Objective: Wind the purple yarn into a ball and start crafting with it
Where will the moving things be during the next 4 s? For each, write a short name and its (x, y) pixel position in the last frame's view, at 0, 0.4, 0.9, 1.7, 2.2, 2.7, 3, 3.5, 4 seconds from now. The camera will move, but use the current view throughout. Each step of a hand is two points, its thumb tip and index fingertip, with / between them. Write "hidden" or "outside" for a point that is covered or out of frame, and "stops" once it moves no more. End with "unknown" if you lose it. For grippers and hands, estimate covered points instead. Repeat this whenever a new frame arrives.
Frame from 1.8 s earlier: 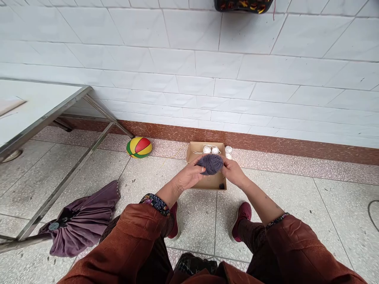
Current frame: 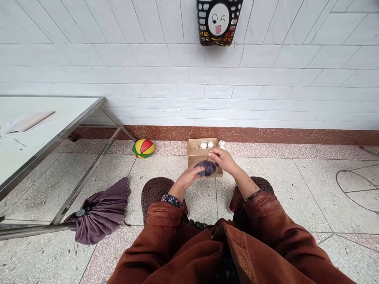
large purple yarn ball: (205, 168) (205, 165) (206, 171) (214, 175) (205, 174) (205, 174) (201, 173) (207, 181) (200, 175)
left hand: (205, 167)/(207, 161) (202, 165)/(205, 161) (206, 171)/(208, 167) (209, 178)/(214, 170) (208, 176)/(208, 168) (201, 175)/(205, 167) (202, 174)/(199, 167) (201, 184)/(205, 168) (201, 177)/(198, 167)
right hand: (208, 155)/(209, 158) (212, 170)/(212, 175) (215, 176)/(213, 178) (216, 175)/(214, 174) (212, 180)/(212, 184) (214, 172)/(214, 176) (208, 187)/(207, 189) (211, 169)/(213, 173) (207, 189)/(207, 191)

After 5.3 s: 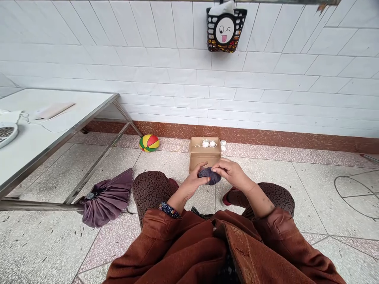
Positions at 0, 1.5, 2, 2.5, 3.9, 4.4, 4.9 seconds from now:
large purple yarn ball: (210, 176) (210, 176) (204, 171) (215, 182) (205, 172) (207, 180) (199, 169)
left hand: (210, 178)/(209, 164) (205, 177)/(210, 164) (204, 172)/(204, 167) (210, 180)/(215, 169) (200, 174)/(205, 168) (207, 183)/(207, 166) (196, 176)/(201, 161)
right hand: (213, 169)/(212, 172) (214, 173)/(213, 177) (212, 181)/(213, 186) (213, 169)/(215, 174) (213, 179)/(213, 182) (207, 173)/(207, 176) (210, 178)/(209, 183)

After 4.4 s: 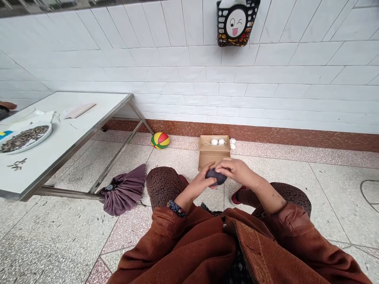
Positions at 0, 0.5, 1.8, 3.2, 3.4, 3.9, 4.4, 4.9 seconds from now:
large purple yarn ball: (216, 177) (208, 166) (220, 182) (216, 176) (214, 173) (222, 183) (209, 167) (220, 182)
left hand: (216, 180)/(216, 163) (206, 172)/(210, 158) (220, 188)/(221, 165) (218, 186)/(218, 165) (217, 180)/(215, 165) (222, 194)/(221, 164) (211, 171)/(210, 161) (218, 191)/(217, 163)
right hand: (217, 170)/(216, 173) (219, 175)/(218, 179) (215, 170)/(215, 173) (223, 173)/(223, 177) (224, 178)/(224, 182) (218, 170)/(219, 173) (222, 175)/(222, 179) (216, 173)/(216, 175)

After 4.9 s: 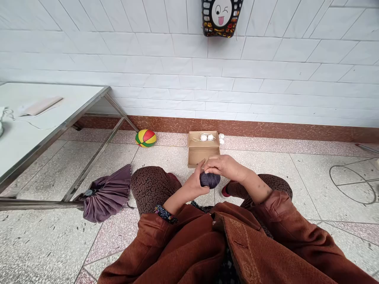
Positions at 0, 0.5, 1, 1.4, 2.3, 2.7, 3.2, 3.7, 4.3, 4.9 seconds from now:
large purple yarn ball: (210, 179) (203, 168) (207, 178) (205, 173) (211, 179) (200, 167) (212, 181) (201, 170) (213, 182) (200, 172)
left hand: (208, 188)/(206, 160) (204, 175)/(200, 158) (207, 186)/(204, 159) (205, 183)/(209, 164) (206, 187)/(208, 160) (200, 173)/(202, 159) (211, 190)/(210, 161) (203, 177)/(204, 164) (211, 196)/(212, 162) (205, 181)/(203, 164)
right hand: (205, 171)/(205, 173) (211, 172)/(212, 177) (208, 173)/(206, 176) (210, 171)/(210, 175) (205, 167)/(206, 171) (210, 178)/(209, 181) (205, 170)/(205, 172) (211, 176)/(211, 180) (207, 169)/(208, 171) (208, 180)/(207, 183)

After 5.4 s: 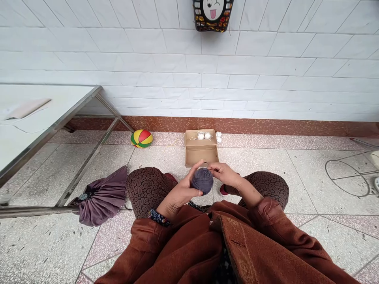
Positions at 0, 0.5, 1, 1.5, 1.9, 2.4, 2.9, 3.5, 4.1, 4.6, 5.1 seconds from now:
large purple yarn ball: (203, 181) (195, 173) (205, 182) (197, 172) (205, 183) (197, 174) (196, 174) (199, 179) (195, 178) (197, 175) (199, 178)
left hand: (203, 194)/(203, 162) (199, 179)/(198, 164) (207, 196)/(204, 161) (200, 182)/(200, 162) (205, 196)/(204, 162) (198, 182)/(197, 162) (196, 175)/(195, 164) (200, 187)/(201, 166) (202, 186)/(194, 164) (198, 179)/(199, 169) (205, 188)/(200, 164)
right hand: (206, 171)/(207, 175) (206, 182)/(207, 186) (200, 168)/(201, 171) (207, 177)/(209, 182) (200, 174)/(201, 176) (209, 172)/(210, 176) (208, 182)/(210, 186) (204, 170)/(207, 174) (199, 181)/(198, 184) (208, 174)/(209, 178) (202, 180)/(201, 182)

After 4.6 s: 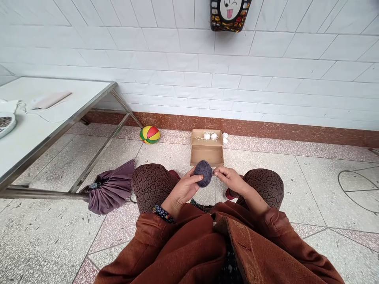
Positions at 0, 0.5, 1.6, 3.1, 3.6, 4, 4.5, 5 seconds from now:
large purple yarn ball: (203, 174) (205, 177) (201, 171) (201, 179) (204, 188) (193, 174) (198, 174) (197, 162)
left hand: (204, 178)/(206, 168) (210, 187)/(206, 163) (205, 180)/(195, 156) (201, 185)/(199, 162) (202, 197)/(205, 168) (192, 179)/(195, 160) (201, 183)/(194, 159) (197, 166)/(192, 148)
right hand: (214, 174)/(214, 178) (208, 179)/(207, 181) (209, 176)/(208, 180) (208, 182)/(210, 188) (204, 181)/(205, 182) (205, 182)/(205, 187) (204, 178)/(202, 180) (207, 168)/(208, 172)

